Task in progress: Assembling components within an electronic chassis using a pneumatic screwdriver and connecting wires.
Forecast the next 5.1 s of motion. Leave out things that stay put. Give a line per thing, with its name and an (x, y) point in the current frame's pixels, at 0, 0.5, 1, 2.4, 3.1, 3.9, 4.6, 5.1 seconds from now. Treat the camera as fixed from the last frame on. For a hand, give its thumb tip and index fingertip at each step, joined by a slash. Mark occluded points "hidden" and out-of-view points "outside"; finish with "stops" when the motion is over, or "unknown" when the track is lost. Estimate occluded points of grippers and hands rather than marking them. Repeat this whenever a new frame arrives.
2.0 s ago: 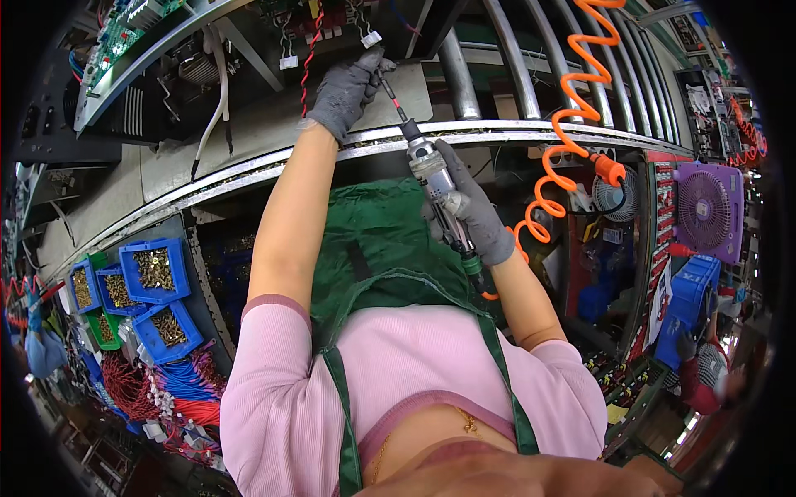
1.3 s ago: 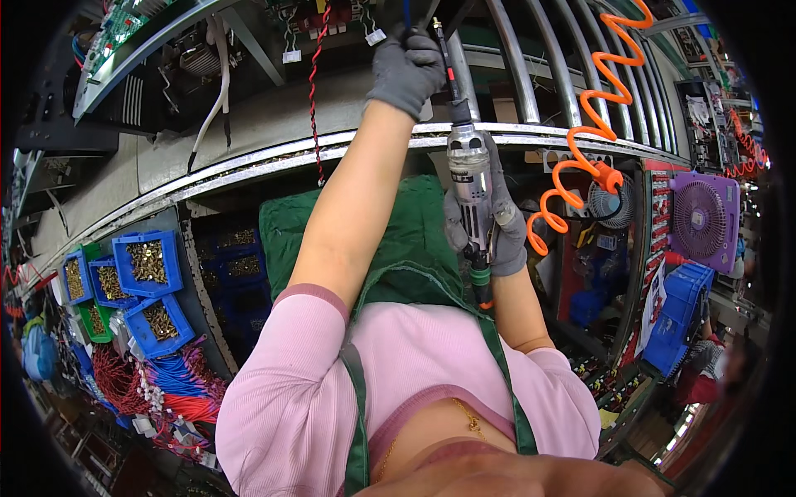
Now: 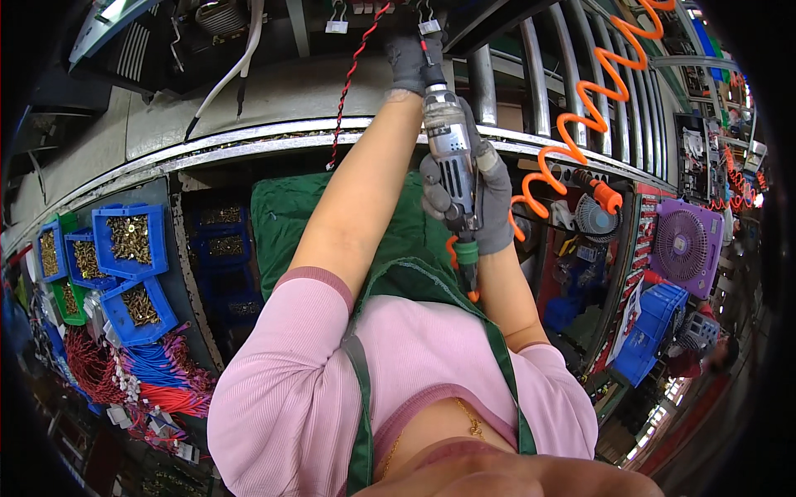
silver pneumatic screwdriver: (450, 152) (451, 132) (436, 127) (398, 70) stops
orange coiled air hose: (578, 112) (581, 115) (568, 107) (520, 50) stops
white sleeved cable: (243, 84) (243, 84) (243, 84) (243, 84) (243, 84) (243, 84) (243, 84) (250, 48)
handful of brass screws: hidden hidden hidden (201, 141) (139, 198) hidden hidden hidden
left hand: (435, 24)/(434, 24) (435, 12)/(435, 16) (431, 7)/(433, 13) (156, 132)/(198, 108) (123, 200)/(127, 170) (268, 117)/(277, 75) (60, 283)/(55, 284) (87, 153)/(77, 130)
right hand: (494, 150)/(449, 115) (488, 127)/(449, 89) (464, 119)/(432, 90) (430, 82)/(416, 74) (403, 108)/(397, 113) (395, 114)/(397, 116) (290, 127)/(288, 121) (283, 64)/(272, 62)

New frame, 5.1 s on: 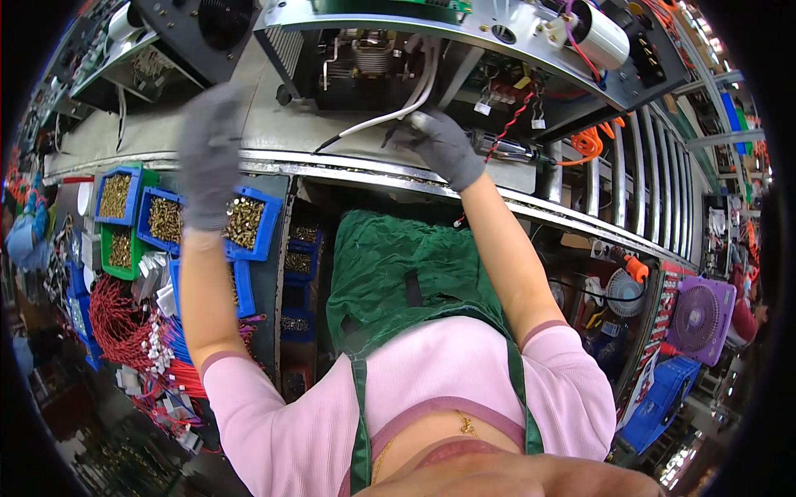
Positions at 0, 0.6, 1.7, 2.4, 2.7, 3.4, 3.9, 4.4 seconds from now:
white sleeved cable: (398, 114) (400, 108) (432, 147) (405, 93) (364, 95) (406, 71) (385, 89) (380, 66)
white sleeved cable: (410, 99) (432, 117) (426, 79) (372, 80) hidden hidden hidden hidden
left hand: (237, 120)/(237, 93) (422, 124)/(436, 97) (426, 126)/(447, 113) (408, 157)/(415, 155) (383, 144)/(388, 144) (420, 103)/(426, 85) (396, 168)/(408, 160) (389, 102)/(401, 93)
right hand: (417, 118)/(404, 113) (431, 134)/(418, 128) (433, 148)/(395, 162) (407, 185)/(403, 172) (450, 154)/(441, 152) (334, 200)/(326, 184) (392, 188)/(399, 186) (480, 133)/(483, 130)

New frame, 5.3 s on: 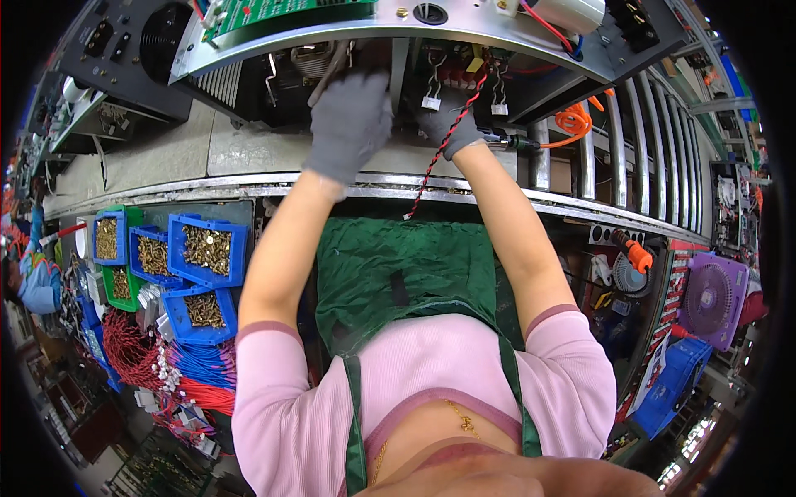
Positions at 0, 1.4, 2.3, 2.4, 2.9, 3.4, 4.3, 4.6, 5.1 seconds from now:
white sleeved cable: (326, 75) (326, 75) (332, 79) (331, 76) (311, 58) (325, 56) hidden hidden hidden
left hand: (386, 102)/(378, 80) (355, 94)/(342, 74) (360, 137)/(380, 128) (355, 139)/(373, 131) (342, 90)/(353, 82) (370, 91)/(373, 80) (411, 79)/(368, 46) (417, 95)/(396, 97) (403, 100)/(379, 85)
right hand: (411, 98)/(417, 89) (482, 102)/(494, 96) (395, 153)/(388, 159) (388, 157)/(385, 166) (408, 110)/(409, 105) (404, 101)/(405, 92) (455, 109)/(453, 100) (455, 97)/(446, 89) (427, 93)/(427, 80)

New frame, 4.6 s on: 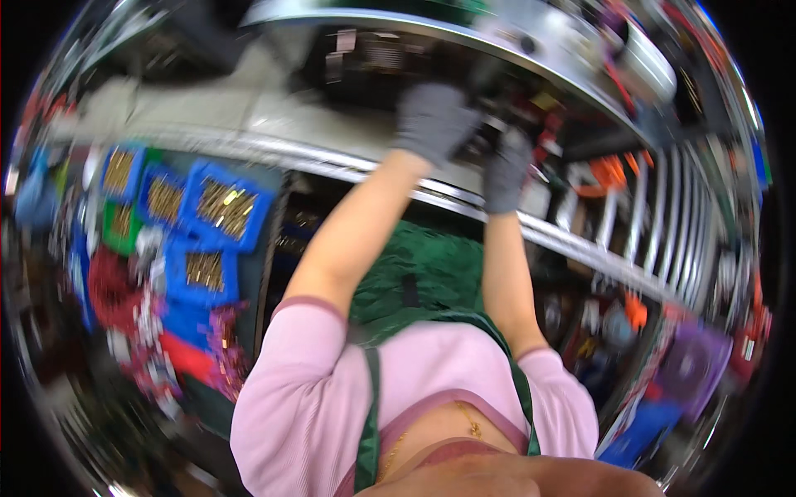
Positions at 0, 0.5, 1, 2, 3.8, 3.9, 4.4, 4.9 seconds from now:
red-black twisted wire: hidden hidden hidden (111, 239) (335, 92) (341, 112) (352, 92) (447, 170)
left hand: (483, 114)/(461, 109) (471, 114)/(450, 92) (117, 275)/(106, 279) (52, 307)/(57, 272) (159, 134)/(174, 59) (179, 130)/(201, 51) (205, 79)/(227, 12) (452, 103)/(450, 80)
right hand: (515, 126)/(507, 116) (483, 113)/(486, 101) (496, 145)/(500, 131) (256, 220)/(229, 115) (474, 133)/(479, 118) (472, 135)/(476, 116) (465, 127)/(480, 120) (476, 154)/(478, 135)

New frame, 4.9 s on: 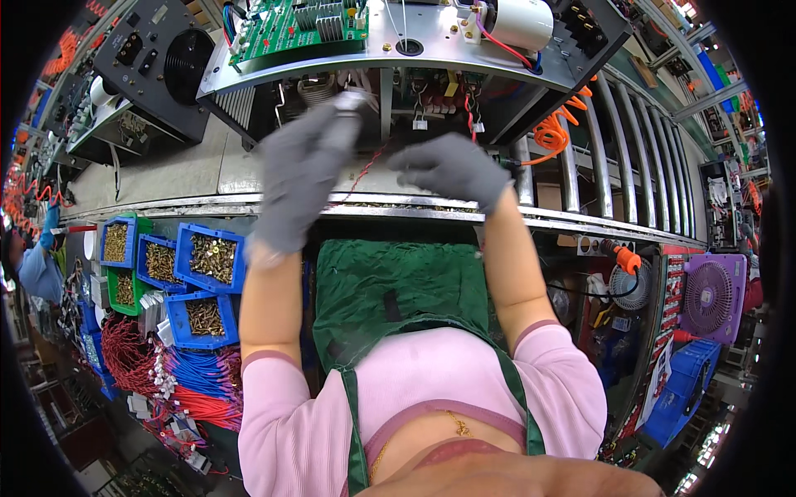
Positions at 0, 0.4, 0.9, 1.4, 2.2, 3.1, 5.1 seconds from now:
red-black twisted wire: (471, 122) (471, 122) (471, 122) (471, 122) (471, 122) (414, 128) hidden
red-black twisted wire: (363, 171) (441, 148) (447, 124) (451, 119) hidden hidden hidden
left hand: (345, 117)/(347, 101) (420, 69)/(433, 72) (411, 70)/(413, 66) (412, 70)/(419, 68) outside (387, 43)/(427, 19) outside
right hand: (406, 157)/(404, 141) (428, 37)/(424, 33) (430, 36)/(428, 38) (412, 31)/(406, 25) (456, 164)/(431, 152) (423, 80)/(415, 88) (538, 340)/(522, 311)

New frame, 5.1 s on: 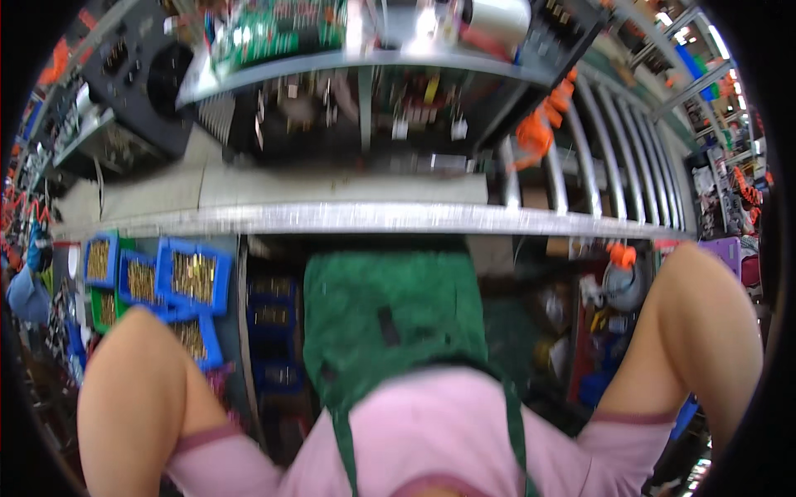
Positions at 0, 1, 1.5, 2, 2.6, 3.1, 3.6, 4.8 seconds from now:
silver pneumatic screwdriver: (442, 163) (427, 165) (425, 193) (434, 269) (446, 270) (453, 260) (446, 233) (416, 211)
orange coiled air hose: (537, 133) (537, 133) (580, 120) (623, 146) (613, 150) (628, 158) (617, 147) (562, 127)
left hand: outside (331, 190)/(326, 178) (317, 181)/(322, 177) (355, 172)/(362, 170) (382, 168)/(390, 167) (391, 155)/(399, 155) (401, 149)/(391, 154) (404, 146)/(400, 133)
right hand: (540, 339)/(520, 310) (439, 175)/(436, 156) (434, 207)/(449, 206) (439, 296)/(435, 240) (467, 283)/(440, 241) (456, 280)/(452, 231) (449, 249)/(450, 206) (426, 211)/(429, 183)

